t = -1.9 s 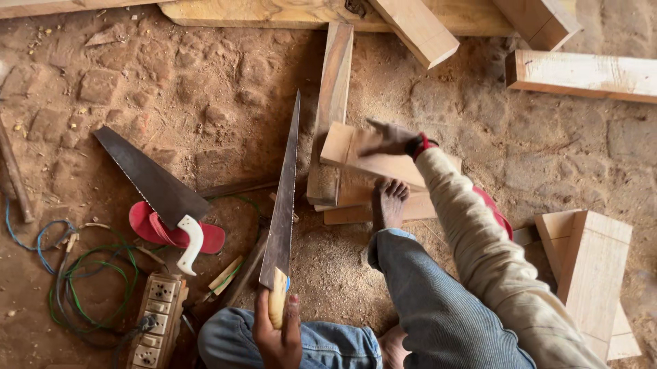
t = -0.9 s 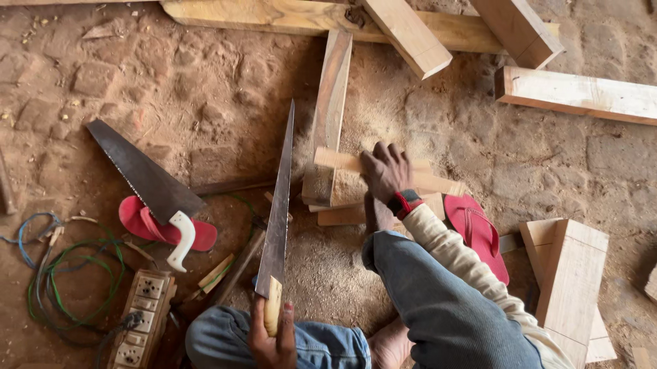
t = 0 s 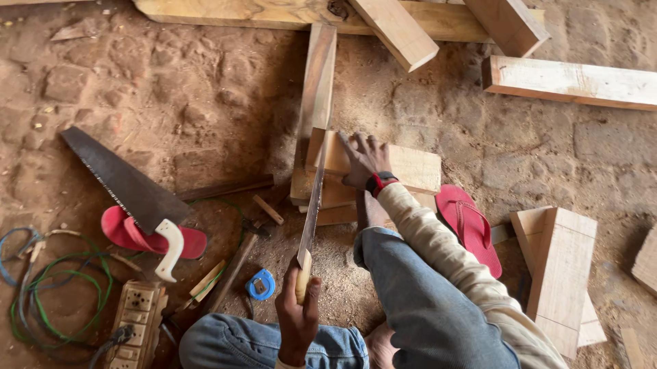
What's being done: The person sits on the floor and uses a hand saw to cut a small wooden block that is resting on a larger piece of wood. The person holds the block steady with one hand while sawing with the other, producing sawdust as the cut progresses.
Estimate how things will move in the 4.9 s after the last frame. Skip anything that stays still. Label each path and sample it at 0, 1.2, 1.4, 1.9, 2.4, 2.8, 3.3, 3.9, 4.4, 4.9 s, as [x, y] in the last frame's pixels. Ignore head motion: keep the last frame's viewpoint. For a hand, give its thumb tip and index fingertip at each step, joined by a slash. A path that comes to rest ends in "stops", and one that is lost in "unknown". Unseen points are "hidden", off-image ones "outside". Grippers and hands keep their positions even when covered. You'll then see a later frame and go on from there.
hand saw with straight wooden handle: [313, 213] [329, 161] [331, 136] [322, 187] [320, 213] [331, 133] [316, 225] [319, 216] [335, 114] [322, 190]
left hand: [313, 280]/[301, 262] [331, 217]/[319, 206] [332, 197]/[326, 192] [322, 243]/[318, 235] [322, 273]/[312, 255] [334, 191]/[330, 184] [315, 295]/[304, 275] [318, 281]/[308, 262] [335, 178]/[329, 170] [321, 249]/[315, 231]

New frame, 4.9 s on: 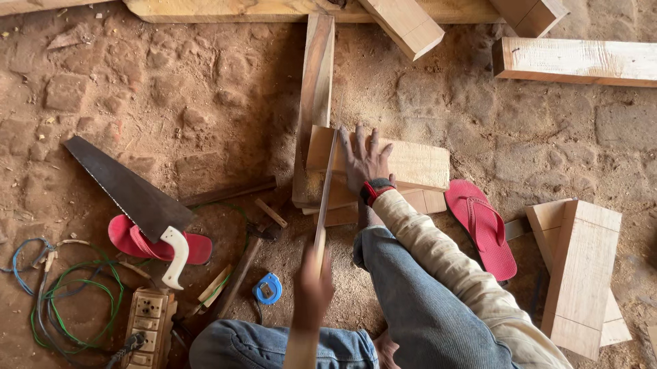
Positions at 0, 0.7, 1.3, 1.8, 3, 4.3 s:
hand saw with straight wooden handle: [326, 190] [321, 208] [320, 229] [336, 123] [327, 168] [317, 226]
left hand: [327, 250]/[321, 232] [324, 274]/[316, 258] [320, 304]/[307, 282] [336, 194]/[330, 183] [331, 224]/[326, 214] [317, 309]/[304, 285]
right hand: [350, 173]/[345, 127] [360, 166]/[344, 124] [364, 169]/[348, 129] [349, 167]/[346, 126] [346, 158]/[343, 123] [361, 158]/[346, 130]

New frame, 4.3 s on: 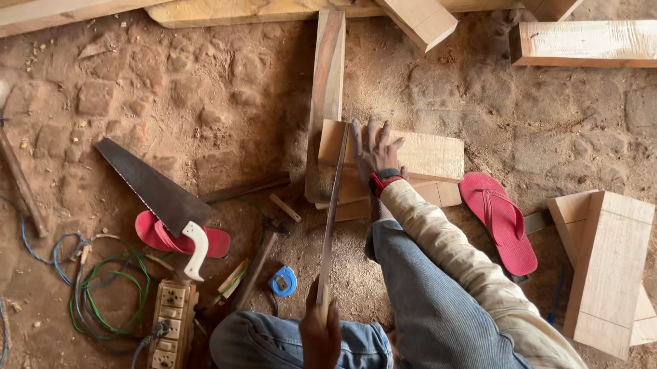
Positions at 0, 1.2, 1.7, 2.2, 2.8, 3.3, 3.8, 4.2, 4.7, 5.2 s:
hand saw with straight wooden handle: [331, 220] [336, 195] [330, 211] [336, 199] [347, 128] [342, 176] [336, 231] [350, 109] [334, 209] [331, 218]
left hand: [332, 302]/[319, 279] [346, 250]/[338, 237] [330, 284]/[321, 265] [337, 272]/[324, 248] [349, 185]/[344, 181] [344, 238]/[339, 222] [334, 310]/[323, 289] [352, 172]/[345, 164] [331, 286]/[319, 264] [328, 274]/[318, 253]
right hand: [375, 153]/[359, 125] [369, 153]/[362, 113] [402, 156]/[386, 124] [410, 164]/[393, 122] [366, 151]/[363, 119] [379, 137]/[365, 111] [373, 145]/[370, 116] [371, 135]/[364, 110] [372, 138]/[367, 111] [391, 137]/[368, 110]

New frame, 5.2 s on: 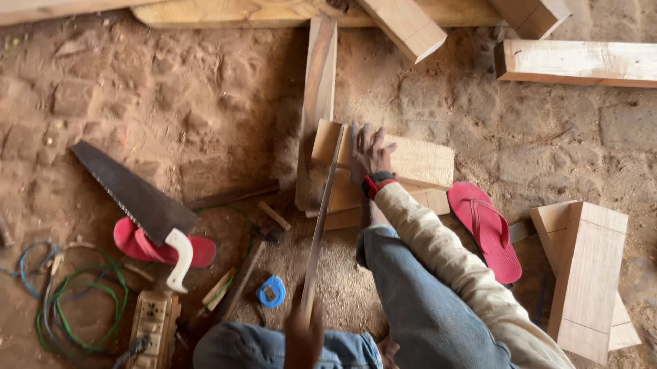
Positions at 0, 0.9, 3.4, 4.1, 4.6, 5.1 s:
hand saw with straight wooden handle: [320, 225] [321, 233] [342, 117] [332, 163] [317, 229] [334, 144]
left hand: [316, 283]/[307, 262] [317, 321]/[301, 297] [338, 189]/[332, 192] [330, 226]/[327, 223] [309, 314]/[295, 295] [329, 219]/[327, 218]
right hand: [380, 146]/[358, 118] [367, 142]/[359, 115] [367, 159]/[363, 118] [365, 167]/[369, 123] [356, 150]/[354, 121] [372, 158]/[369, 121]

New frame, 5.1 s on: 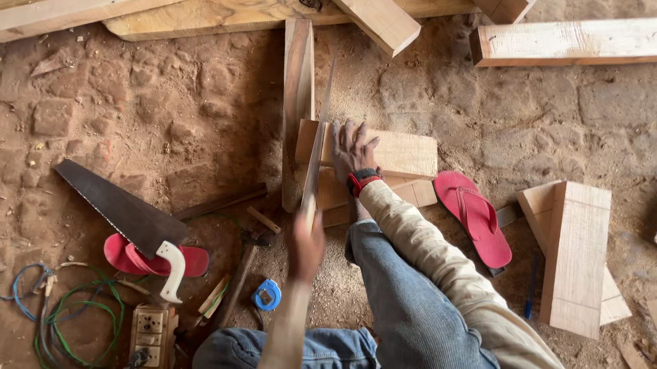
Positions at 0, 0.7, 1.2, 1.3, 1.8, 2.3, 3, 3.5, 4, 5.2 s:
hand saw with straight wooden handle: [319, 144] [322, 130] [305, 232] [307, 230] [318, 157] [311, 195] [311, 245] [318, 184] [322, 138] [312, 244]
left hand: [320, 219]/[318, 218] [322, 198]/[317, 193] [300, 309]/[290, 291] [303, 317]/[290, 295] [322, 218]/[309, 195] [318, 263]/[302, 238] [310, 319]/[297, 297] [323, 252]/[307, 229] [329, 196]/[314, 174] [316, 324]/[296, 299]
right hand: [359, 154]/[352, 117] [362, 143]/[343, 116] [353, 145]/[343, 111] [338, 156]/[337, 116] [338, 165]/[340, 119] [344, 159]/[339, 117] [346, 155]/[339, 123] [348, 157]/[344, 117] [347, 158]/[341, 116] [356, 162]/[342, 116]

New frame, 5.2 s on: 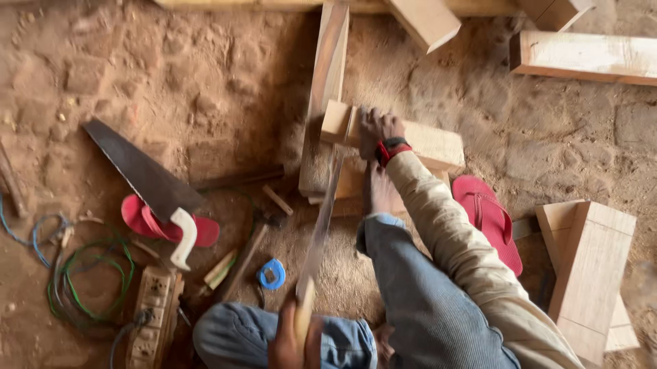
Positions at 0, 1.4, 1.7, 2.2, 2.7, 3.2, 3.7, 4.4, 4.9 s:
hand saw with straight wooden handle: [321, 231] [343, 144] [338, 165] [303, 239] [224, 230] [244, 230] [267, 228] [317, 222] [335, 206]
short wooden block with pencil lines: [392, 136] [391, 139] [391, 138] [394, 133] [395, 132] [398, 150] [398, 159] [394, 138] [394, 143]
left hand: [316, 308]/[299, 281] [345, 200]/[334, 175] [336, 232]/[324, 211] [286, 324]/[262, 302] [250, 340]/[216, 323] [264, 330]/[227, 310] [282, 323]/[247, 302] [319, 315]/[299, 290] [331, 284]/[319, 261]
right hand: [373, 156]/[366, 108] [366, 147]/[365, 107] [368, 148]/[366, 109] [358, 142]/[359, 110] [359, 145]/[365, 117] [363, 162]/[371, 125] [365, 165]/[371, 137] [359, 163]/[369, 101] [380, 156]/[366, 109]

